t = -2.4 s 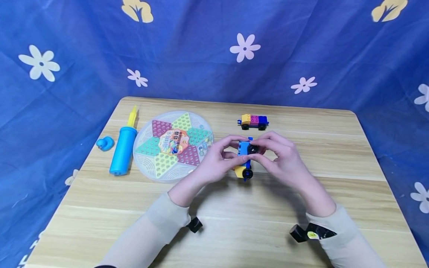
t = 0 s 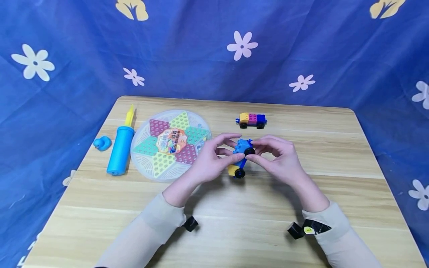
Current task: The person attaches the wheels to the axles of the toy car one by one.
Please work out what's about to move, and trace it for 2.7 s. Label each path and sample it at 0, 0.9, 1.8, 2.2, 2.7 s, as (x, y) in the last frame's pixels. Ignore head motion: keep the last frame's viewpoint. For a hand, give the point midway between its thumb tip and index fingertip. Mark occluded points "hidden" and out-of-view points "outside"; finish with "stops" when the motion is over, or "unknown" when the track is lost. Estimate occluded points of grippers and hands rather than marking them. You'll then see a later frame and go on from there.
blue and yellow block toy car: (241, 158) (242, 157) (247, 149) (251, 146) (253, 143)
left hand: (231, 146) (235, 156) (229, 150) (232, 145) (234, 141)
right hand: (239, 153) (236, 159) (250, 151) (252, 147) (252, 144)

